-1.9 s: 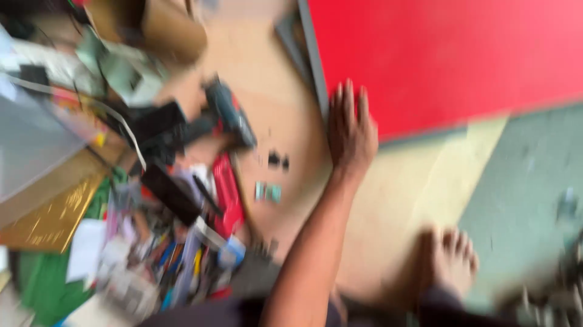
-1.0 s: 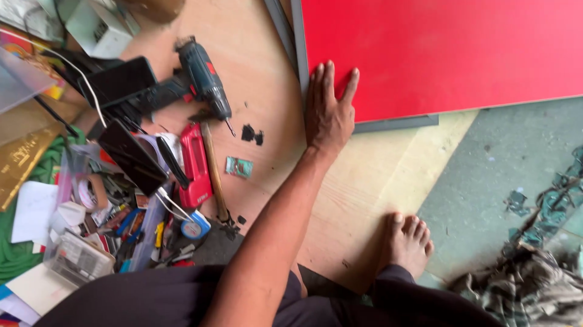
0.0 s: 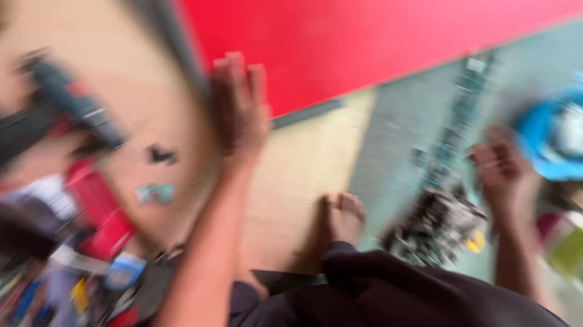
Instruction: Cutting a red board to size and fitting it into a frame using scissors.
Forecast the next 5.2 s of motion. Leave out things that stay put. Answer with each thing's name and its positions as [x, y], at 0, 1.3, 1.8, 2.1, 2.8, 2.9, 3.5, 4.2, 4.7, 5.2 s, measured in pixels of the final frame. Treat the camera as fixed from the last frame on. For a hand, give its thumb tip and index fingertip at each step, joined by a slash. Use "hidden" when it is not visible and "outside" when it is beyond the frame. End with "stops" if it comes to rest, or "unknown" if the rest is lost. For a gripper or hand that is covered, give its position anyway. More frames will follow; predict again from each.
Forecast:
yellow-handled scissors: [475, 242] [475, 242] [491, 245] [470, 231] [367, 164] [367, 166] [333, 176] [342, 168] [326, 159] [320, 146]
left hand: [257, 83]/[245, 56] [280, 103]/[249, 77] [282, 104]/[267, 67] [283, 105]/[270, 68] [304, 123]/[263, 60] [306, 130]/[267, 63] [296, 111]/[263, 62] [306, 129]/[261, 64] [302, 122]/[260, 63] [304, 121]/[261, 63]
right hand: [442, 167]/[449, 166] [476, 238]/[482, 225] [495, 250]/[492, 232] unknown

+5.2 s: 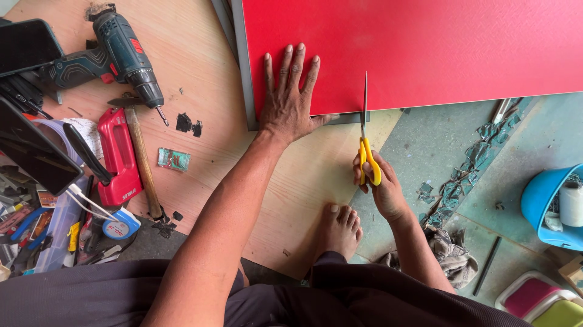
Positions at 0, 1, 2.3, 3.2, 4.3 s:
yellow-handled scissors: [363, 137] [364, 118] [365, 106] [370, 87] [374, 37]
large red board: [414, 51] [410, 49] [401, 18] [413, 22] [420, 28]
left hand: [338, 120]/[317, 55] [339, 121]/[316, 56] [307, 82]/[316, 91] [313, 90]/[326, 93] [313, 97]/[325, 94]
right hand: [367, 162]/[356, 163] [364, 145]/[353, 144] [371, 133]/[360, 136] [375, 111]/[361, 116] [378, 57]/[361, 59]

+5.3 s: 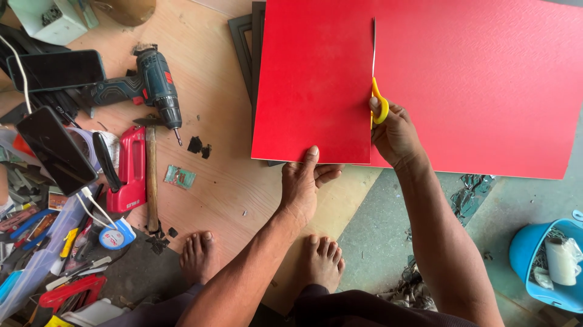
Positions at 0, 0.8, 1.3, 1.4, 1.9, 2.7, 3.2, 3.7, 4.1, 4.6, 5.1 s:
yellow-handled scissors: [374, 79] [388, 46] [393, 34] [398, 30] [431, 41] [467, 77] stops
large red board: [419, 84] [429, 80] [489, 112] stops
rectangular red panel: hidden hidden [327, 78] [330, 78] [326, 77] [428, 142] [483, 189] [497, 157] [385, 124] [377, 134] [380, 127]
grey picture frame: [257, 68] [257, 68] [257, 68] [257, 68] [257, 68] [257, 68] [329, 88] [297, 64] [338, 123] [347, 122] [345, 119]
left hand: [314, 146]/[324, 147] [321, 153]/[333, 156] [324, 158]/[338, 162] [325, 158]/[342, 165] [315, 151]/[327, 151] [322, 142]/[315, 149] [311, 20]/outside [218, 5]/outside [257, 126]/[247, 124] [265, 126]/[253, 128] [270, 130]/[256, 130]
right hand: [375, 99]/[365, 100] [389, 65]/[383, 66] [393, 53]/[394, 67] [397, 48]/[395, 59] [422, 65]/[414, 69] [492, 197]/[480, 181] [540, 254]/[530, 237] [558, 252]/[542, 238] [436, 166]/[428, 160] [413, 172]/[410, 161] [410, 165]/[406, 154]

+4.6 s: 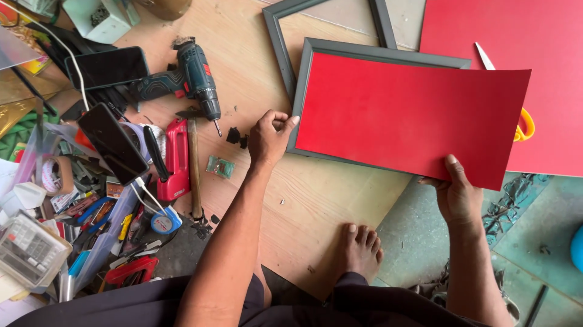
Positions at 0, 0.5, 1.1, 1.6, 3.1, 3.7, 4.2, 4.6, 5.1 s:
yellow-handled scissors: [521, 118] [521, 118] [521, 118] [521, 118] [521, 118] [491, 97] [485, 161] [432, 196] [411, 163]
rectangular red panel: [410, 118] [413, 111] [397, 106] [375, 96] [366, 95] stops
grey picture frame: [378, 107] [377, 104] [369, 99] [355, 91] [341, 97] stops
left hand: [297, 117]/[285, 120] [302, 121]/[288, 122] [298, 111]/[284, 115] [284, 106]/[273, 113] [392, 158]/[392, 101] stops
right hand: [451, 155]/[447, 144] [447, 147]/[443, 136] [438, 143]/[461, 138] [436, 146]/[461, 131] [476, 138]/[474, 129] [473, 146]/[491, 146] [455, 220]/[445, 212] [436, 254]/[415, 236] [406, 212]/[393, 209]

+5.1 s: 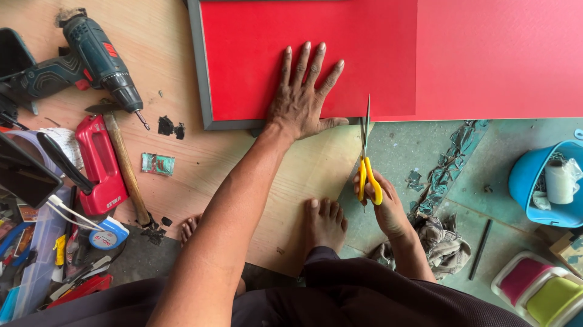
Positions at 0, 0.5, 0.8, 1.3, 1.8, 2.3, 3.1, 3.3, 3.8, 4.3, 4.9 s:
yellow-handled scissors: [365, 156] [366, 152] [365, 143] [364, 141] [365, 133] [364, 121] [370, 117] [367, 113] [368, 97] [371, 91] [372, 75]
left hand: [349, 127]/[341, 61] [347, 128]/[340, 62] [347, 129]/[340, 61] [346, 128]/[340, 61] [349, 126]/[337, 59] [348, 126]/[336, 59] [335, 120]/[336, 59] [334, 120]/[335, 58] [334, 119]/[333, 58] [334, 122]/[334, 58] [345, 117]/[332, 56]
right hand: [368, 183]/[355, 179] [370, 177]/[358, 177] [368, 166]/[356, 167] [367, 167]/[357, 169] [368, 159]/[352, 157] [366, 144]/[355, 148] [375, 133]/[359, 133] [369, 134]/[355, 133] [370, 115]/[357, 118] [373, 113]/[363, 121] [371, 95]/[363, 106]

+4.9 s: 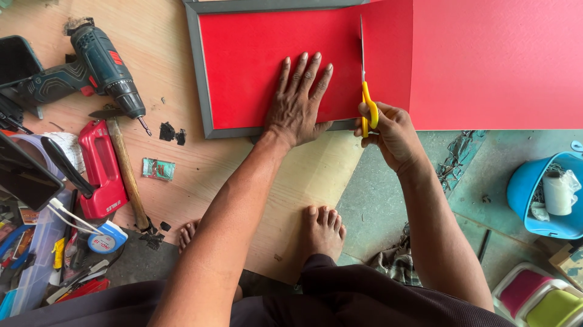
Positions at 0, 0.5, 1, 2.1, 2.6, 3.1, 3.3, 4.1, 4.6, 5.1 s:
yellow-handled scissors: [364, 84] [366, 79] [366, 60] [405, 124] [381, 109] [399, 106] [399, 106] [361, 157] [362, 150] [361, 147]
rectangular red panel: [306, 65] [307, 65] [304, 64] [280, 69] stops
right hand: [366, 103]/[358, 114] [364, 102]/[360, 111] [363, 80]/[359, 94] [387, 150]/[384, 144] [362, 139]/[368, 122] [384, 130]/[376, 120] [385, 130]/[376, 119] [364, 184]/[356, 183] [360, 175]/[352, 174] [357, 172]/[353, 174]

